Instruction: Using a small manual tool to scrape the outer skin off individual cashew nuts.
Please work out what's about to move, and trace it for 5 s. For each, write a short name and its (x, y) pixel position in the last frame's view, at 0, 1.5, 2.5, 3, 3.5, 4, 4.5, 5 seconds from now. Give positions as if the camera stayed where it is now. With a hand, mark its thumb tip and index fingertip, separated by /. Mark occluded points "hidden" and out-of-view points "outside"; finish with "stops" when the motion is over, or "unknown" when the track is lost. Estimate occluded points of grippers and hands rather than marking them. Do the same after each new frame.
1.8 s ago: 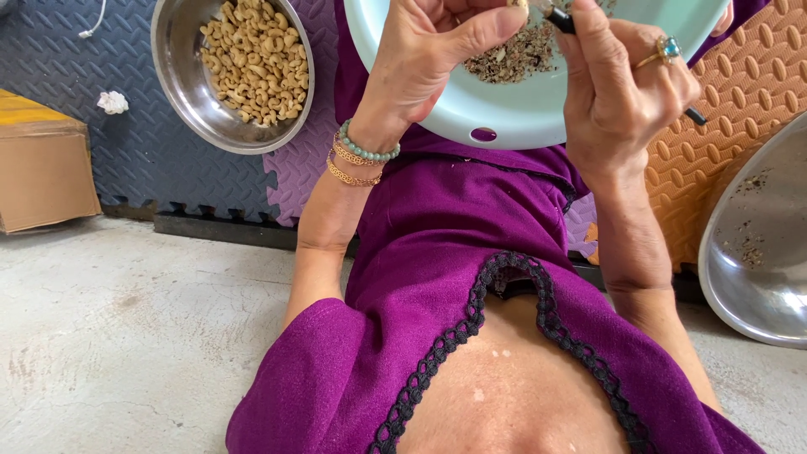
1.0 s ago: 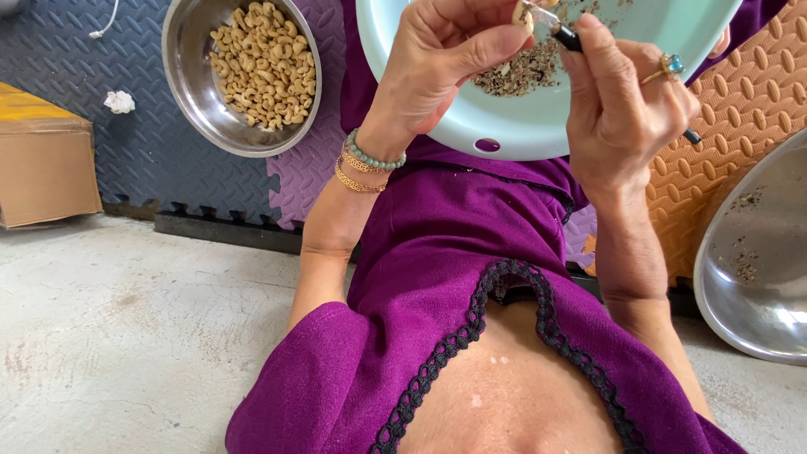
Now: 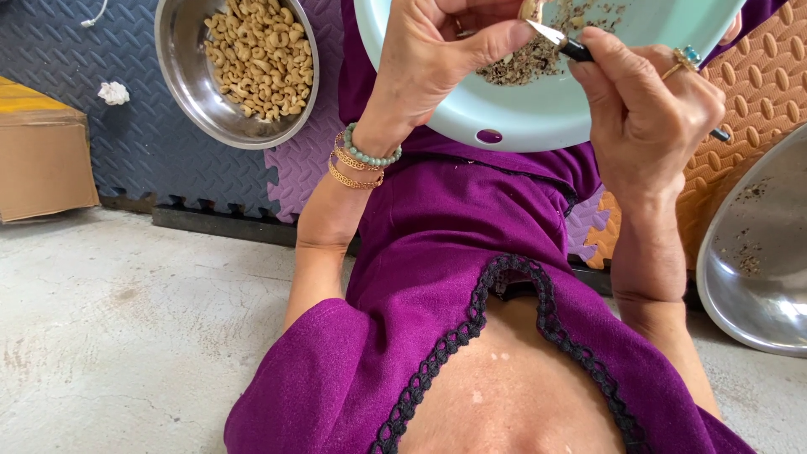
small black-handled scraping knife: (576, 50) (585, 44) (568, 24) (567, 24) (595, 24) (575, 37) stops
left hand: (531, 34)/(529, 3) (540, 43)/(536, 18) (528, 29)/outside (528, 22)/outside (527, 36)/(526, 14) (522, 35)/(529, 15) stops
right hand: (574, 57)/(590, 37) (585, 54)/(602, 29) (566, 32)/(585, 3) (565, 35)/(589, 4) (596, 32)/(607, 14) (575, 47)/(592, 21) stops

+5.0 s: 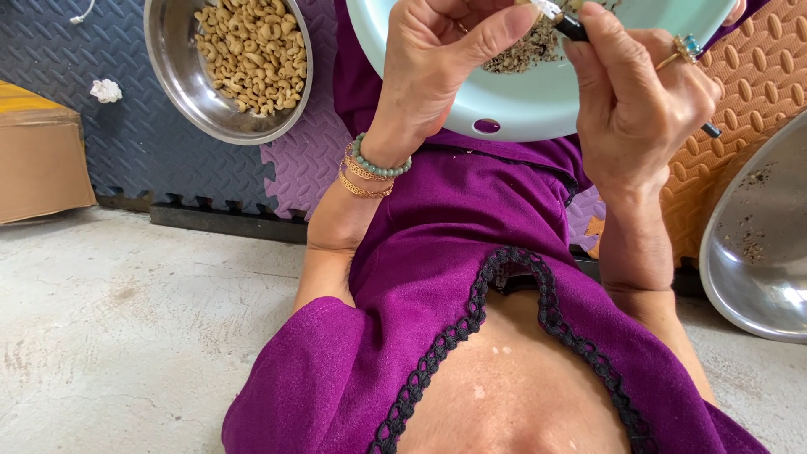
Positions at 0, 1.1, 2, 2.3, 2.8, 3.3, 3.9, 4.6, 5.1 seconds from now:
small black-handled scraping knife: (571, 28) (562, 15) (572, 22) (562, 7) (567, 34) (565, 46) (561, 31) (575, 24) (570, 29)
pale cashew nut: (528, 6) (521, 2) (523, 4) (516, 3) (514, 13) (520, 14) (516, 13) (520, 17) (514, 15)
left hand: (528, 17)/outside (519, 15)/outside (522, 26)/outside (512, 18)/outside (504, 27)/(509, 4) (515, 48)/(514, 5) (516, 35)/outside (506, 25)/(519, 9) (514, 38)/(515, 5)
right hand: (573, 34)/(593, 10) (563, 25)/outside (572, 33)/(592, 5) (561, 15)/outside (565, 39)/(579, 11) (562, 47)/(574, 29) (558, 38)/(586, 11) (585, 28)/(579, 11) (580, 31)/(565, 33)

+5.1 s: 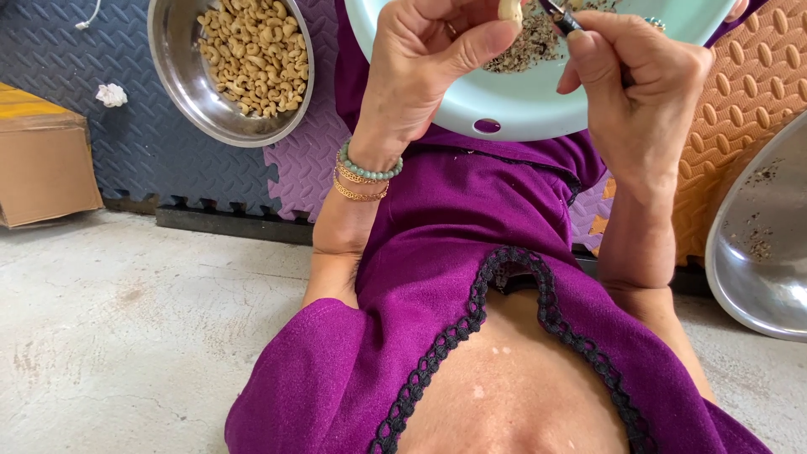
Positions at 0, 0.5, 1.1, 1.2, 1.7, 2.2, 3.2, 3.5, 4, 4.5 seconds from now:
small black-handled scraping knife: (569, 25) (574, 38) (566, 41) (566, 41) (583, 28) (580, 27) (560, 66) (602, 46) (567, 58) (570, 53)
pale cashew nut: (511, 11) (513, 13) (515, 17) (514, 16) (510, 14) (516, 12) (523, 20) (512, 18) (523, 21) (524, 23)
left hand: (512, 35)/(512, 2) (507, 34)/(515, 9) (511, 44)/(516, 6) (511, 43)/(520, 7) (506, 37)/(517, 12) (511, 36)/(520, 15) (510, 51)/(526, 6) (501, 42)/(509, 10) (519, 52)/(525, 9) (521, 46)/(520, 19)
right hand: (578, 27)/(563, 29) (584, 42)/(568, 29) (572, 42)/(572, 21) (568, 42)/(575, 20) (588, 35)/(598, 14) (581, 38)/(598, 14) (579, 65)/(564, 58) (600, 48)/(599, 36) (568, 60)/(577, 38) (570, 58)/(577, 36)

